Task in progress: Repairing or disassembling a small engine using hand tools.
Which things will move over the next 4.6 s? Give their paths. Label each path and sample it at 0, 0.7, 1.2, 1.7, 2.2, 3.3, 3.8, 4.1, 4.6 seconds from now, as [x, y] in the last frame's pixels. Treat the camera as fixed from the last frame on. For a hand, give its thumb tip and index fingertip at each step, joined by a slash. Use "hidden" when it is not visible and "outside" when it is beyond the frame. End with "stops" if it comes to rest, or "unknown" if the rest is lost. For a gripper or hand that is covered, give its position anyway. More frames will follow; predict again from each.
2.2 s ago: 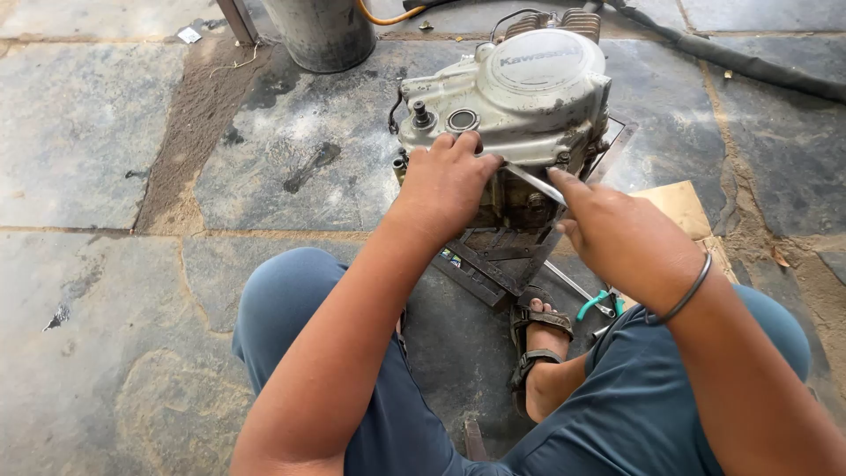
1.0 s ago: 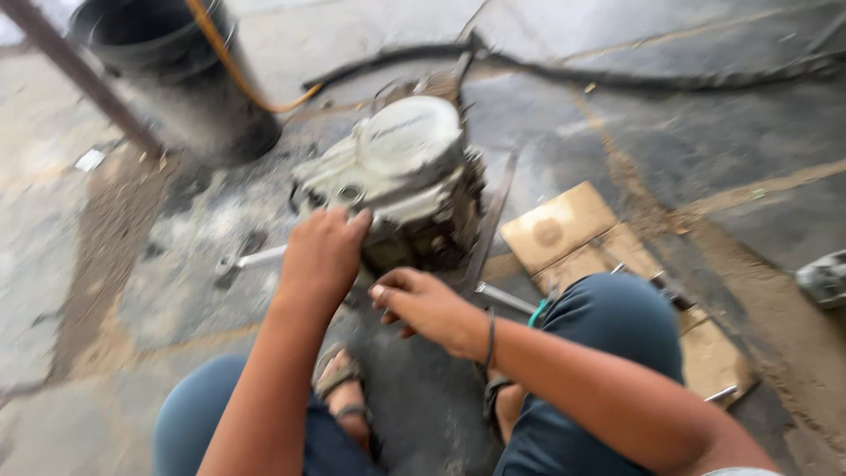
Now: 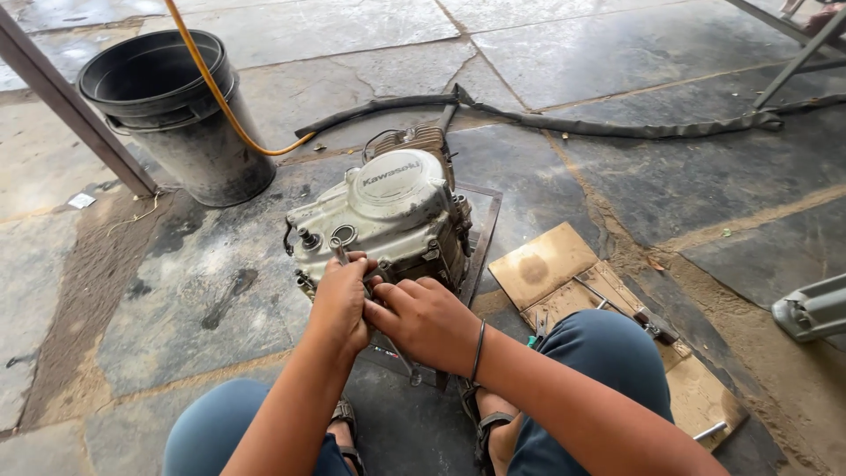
silver ring spanner: [354, 288] [450, 244] [457, 235] [461, 233] [386, 333] [395, 329] [460, 222] [454, 222] [455, 229]
left hand: [361, 260]/[359, 254] [368, 244]/[380, 243] [377, 266]/[373, 249] [368, 285]/[383, 256] [374, 292]/[386, 268] [374, 252]/[376, 241] [373, 254]/[371, 242] [380, 262]/[380, 257] [384, 267]/[379, 269]
right hand: [385, 323]/[364, 304] [483, 218]/[449, 239] [485, 206]/[462, 229] [473, 208]/[455, 230] [355, 350]/[380, 346] [382, 395]/[381, 372] [510, 197]/[490, 205] [492, 195]/[480, 201] [495, 204]/[481, 215]

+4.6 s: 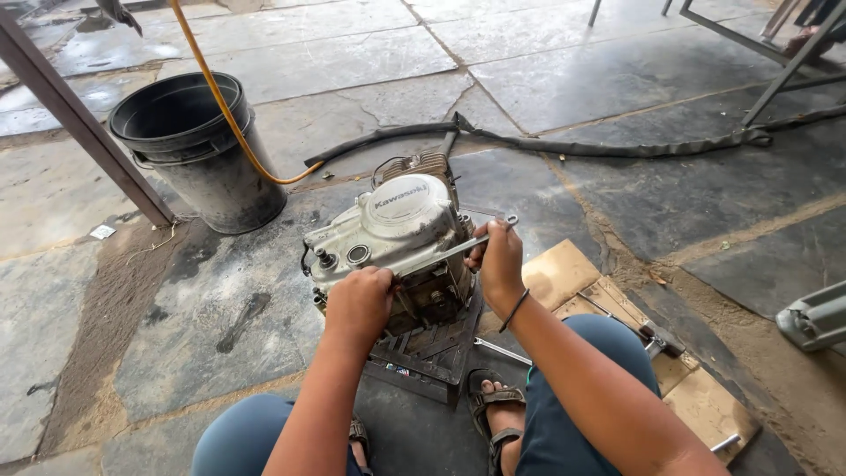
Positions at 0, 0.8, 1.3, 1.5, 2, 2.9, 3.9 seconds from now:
silver ring spanner: [456, 249] [453, 268] [465, 249] [467, 249] [468, 259] [427, 332] [456, 287]
left hand: [388, 287]/[383, 289] [380, 286]/[380, 280] [384, 274]/[378, 271] [387, 281]/[379, 277] [386, 287]/[371, 293] [385, 278]/[371, 285] [392, 273]/[386, 281]
right hand: [495, 224]/[481, 235] [486, 247]/[465, 263] [506, 216]/[488, 240] [507, 215]/[491, 240] [505, 233]/[492, 252] [439, 328]/[432, 354] [474, 259]/[428, 283]

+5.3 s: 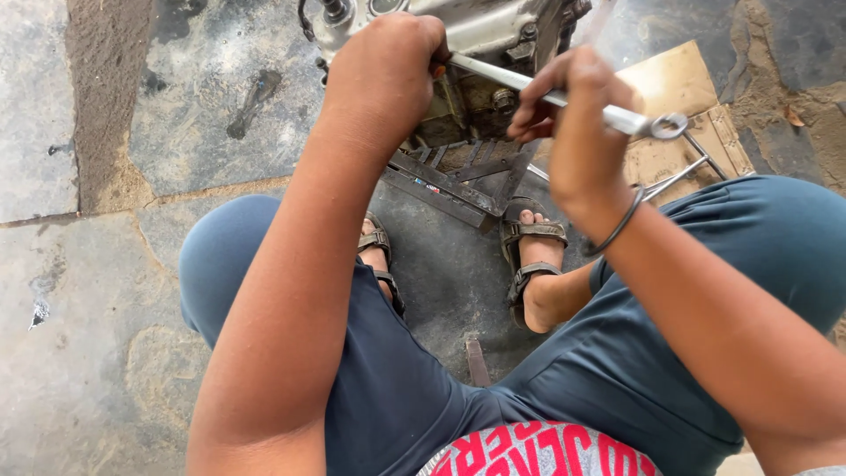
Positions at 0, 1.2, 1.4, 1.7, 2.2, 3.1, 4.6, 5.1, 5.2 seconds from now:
silver ring spanner: [558, 95] [536, 158] [573, 65] [596, 6] [592, 53] [522, 101] [486, 47] [491, 54] [483, 68]
Kawasaki engine: [456, 46] [456, 46] [456, 46] [456, 46] [456, 46] [430, 22] outside stops
metal engine stand: [463, 175] [463, 175] [463, 175] [463, 175] [463, 175] [442, 193] [463, 176] stops
left hand: [427, 57]/[432, 58] [445, 73]/[439, 73] [427, 64]/[434, 62] [409, 51]/[421, 46] [434, 48]/[430, 40] outside/[333, 22] [359, 76]/[360, 58] [348, 77]/[370, 46] [343, 79]/[369, 48]
right hand: [592, 51]/[538, 92] [480, 73]/[466, 107] [485, 56]/[517, 78] [485, 38]/[553, 44] [473, 44]/[538, 70] [450, 77]/[472, 77] [382, 40]/[414, 44] [399, 46]/[423, 49] [410, 49]/[428, 55]

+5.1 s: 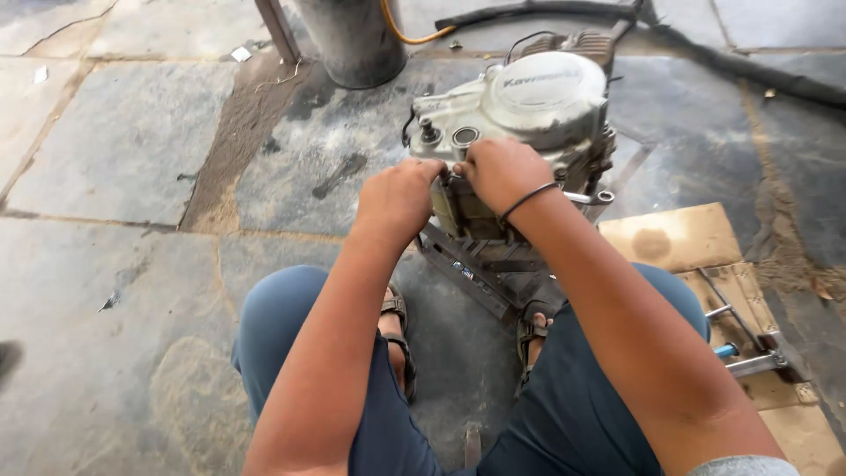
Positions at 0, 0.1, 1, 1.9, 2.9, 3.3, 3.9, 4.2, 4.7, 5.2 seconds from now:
silver ring spanner: [531, 185] [524, 193] [417, 238] [528, 116] [529, 133] [532, 139] [439, 224] [546, 152] [523, 133] [532, 135]
left hand: [421, 182]/[441, 164] [417, 183]/[441, 165] [430, 167]/[433, 155] [458, 155]/[435, 152] [431, 167]/[440, 160] [449, 156]/[447, 166] [448, 158]/[442, 167] [448, 135]/[452, 152] [450, 135]/[450, 151] [452, 163]/[448, 163]
right hand: [463, 167]/[480, 172] [470, 171]/[483, 176] [432, 172]/[418, 184] [506, 120]/[497, 134] [501, 137]/[500, 137] [504, 133]/[500, 142] [421, 226]/[433, 222] [545, 109]/[531, 131] [563, 104]/[541, 121] [583, 102]/[561, 117]

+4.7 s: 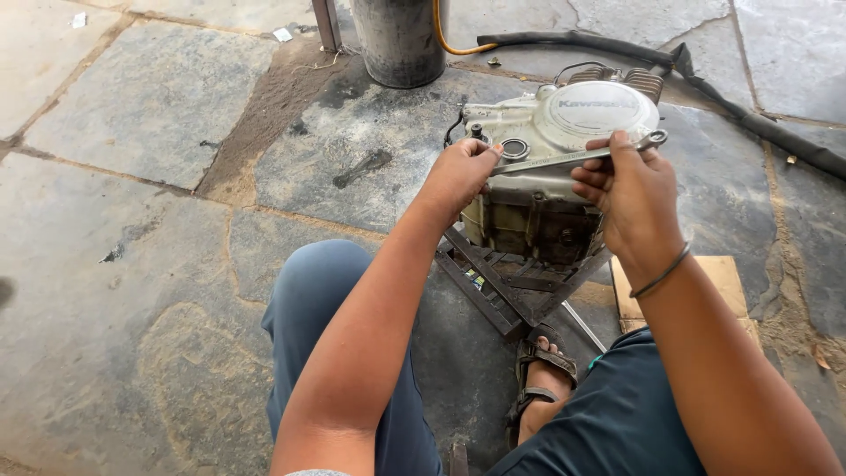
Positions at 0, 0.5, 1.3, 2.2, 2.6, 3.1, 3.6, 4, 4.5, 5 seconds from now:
silver ring spanner: [576, 156] [581, 159] [577, 166] [526, 170] [546, 184] [581, 208] [465, 284] [622, 175] [597, 181] [587, 169]
left hand: [501, 146]/[497, 163] [495, 174]/[490, 173] [498, 179]/[488, 192] [494, 178]/[482, 194] [494, 171]/[489, 189] [492, 177]/[487, 195] [492, 175]/[481, 194] [491, 179]/[468, 188] [474, 187]/[478, 190] [495, 189]/[475, 194]
right hand: [622, 134]/[597, 148] [639, 135]/[614, 146] [649, 159]/[631, 174] [649, 164]/[628, 178] [663, 181]/[644, 189] [594, 201]/[585, 226] [434, 308]/[466, 306] [630, 157]/[600, 167] [602, 162]/[576, 172] [587, 143]/[560, 156]

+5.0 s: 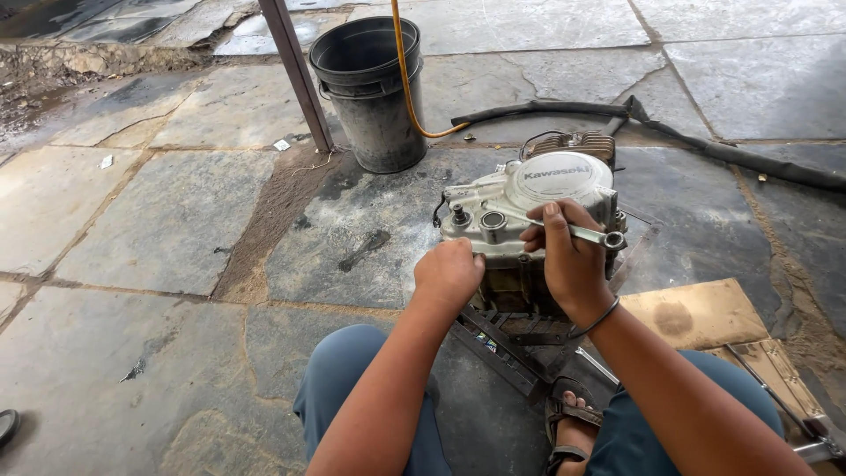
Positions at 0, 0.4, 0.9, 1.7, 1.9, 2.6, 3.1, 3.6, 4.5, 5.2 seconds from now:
silver ring spanner: [558, 226] [554, 226] [559, 220] [556, 217] [557, 218] [558, 220] [549, 222] [544, 221] [534, 221] [530, 222]
left hand: [483, 253]/[465, 260] [477, 253]/[477, 252] [493, 250]/[481, 252] [492, 265]/[489, 253] [493, 260]/[490, 252] [486, 256]/[484, 253] [489, 258]/[471, 252] [468, 249]/[471, 248] [462, 261]/[466, 256] [480, 260]/[472, 256]
right hand: [552, 204]/[532, 218] [544, 201]/[526, 212] [555, 203]/[538, 215] [549, 200]/[533, 212] [554, 200]/[537, 216] [560, 198]/[542, 216] [549, 206]/[533, 217] [541, 209]/[524, 218] [531, 204]/[516, 215] [525, 206]/[512, 217]

